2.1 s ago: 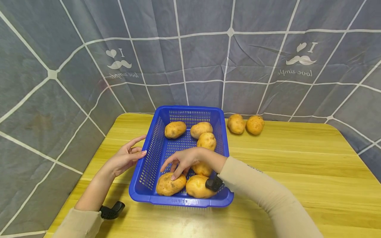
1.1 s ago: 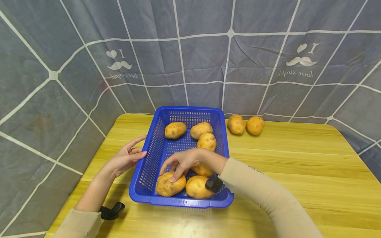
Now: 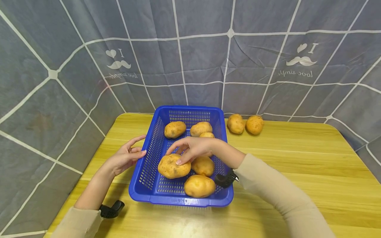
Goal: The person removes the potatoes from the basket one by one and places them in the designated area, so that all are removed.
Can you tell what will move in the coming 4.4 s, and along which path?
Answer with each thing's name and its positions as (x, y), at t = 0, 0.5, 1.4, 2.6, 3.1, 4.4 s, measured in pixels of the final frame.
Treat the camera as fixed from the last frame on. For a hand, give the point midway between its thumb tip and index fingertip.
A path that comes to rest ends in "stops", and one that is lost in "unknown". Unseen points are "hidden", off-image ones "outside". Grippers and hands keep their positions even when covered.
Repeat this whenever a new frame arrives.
large speckled yellow potato: (174, 167) (180, 162) (201, 153) (223, 148) (233, 147) (258, 149)
right hand: (170, 161) (177, 156) (198, 147) (223, 143) (234, 143) (260, 144)

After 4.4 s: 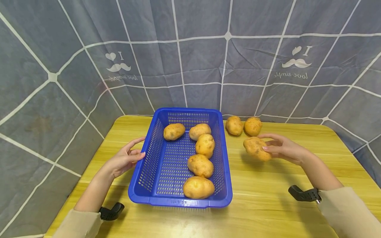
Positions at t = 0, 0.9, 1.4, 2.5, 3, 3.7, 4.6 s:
large speckled yellow potato: (257, 149) (269, 147) (274, 144) (273, 132) (271, 127) (270, 125) (274, 126)
right hand: (259, 144) (274, 142) (278, 140) (275, 128) (273, 123) (275, 123) (280, 122)

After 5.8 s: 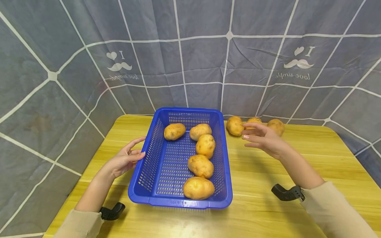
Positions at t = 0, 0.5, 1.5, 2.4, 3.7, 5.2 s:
knobbly yellow potato: (174, 132) (174, 132) (174, 132) (174, 132) (173, 131) (166, 125)
right hand: (242, 132) (229, 134) (195, 124) (178, 126) (172, 129) (164, 125)

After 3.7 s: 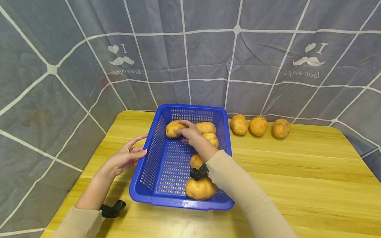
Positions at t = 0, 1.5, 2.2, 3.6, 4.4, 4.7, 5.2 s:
knobbly yellow potato: (176, 129) (169, 123) (167, 125) (175, 129) (189, 129) (196, 128) (211, 127)
right hand: (175, 126) (167, 122) (165, 122) (174, 121) (189, 120) (196, 120) (213, 119)

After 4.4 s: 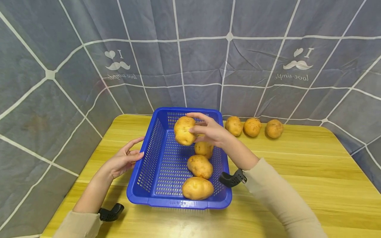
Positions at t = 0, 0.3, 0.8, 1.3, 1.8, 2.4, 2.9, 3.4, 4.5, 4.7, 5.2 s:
knobbly yellow potato: (185, 131) (192, 131) (206, 130) (226, 136) (239, 142) (244, 151) (242, 148) (241, 145) stops
right hand: (185, 122) (192, 122) (208, 121) (226, 126) (238, 132) (243, 142) (244, 141) (242, 140) (247, 133) (243, 133) (227, 139)

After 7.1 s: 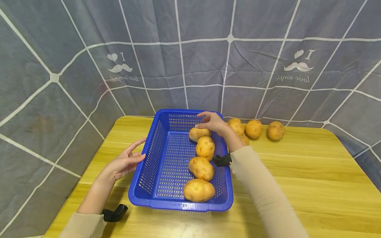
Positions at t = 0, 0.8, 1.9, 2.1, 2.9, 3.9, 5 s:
pale oval potato: (199, 134) (196, 133) (196, 131) (196, 131) (194, 127) (194, 124) (202, 128)
right hand: (195, 122) (192, 129) (194, 127) (194, 127) (193, 123) (193, 120) (203, 123)

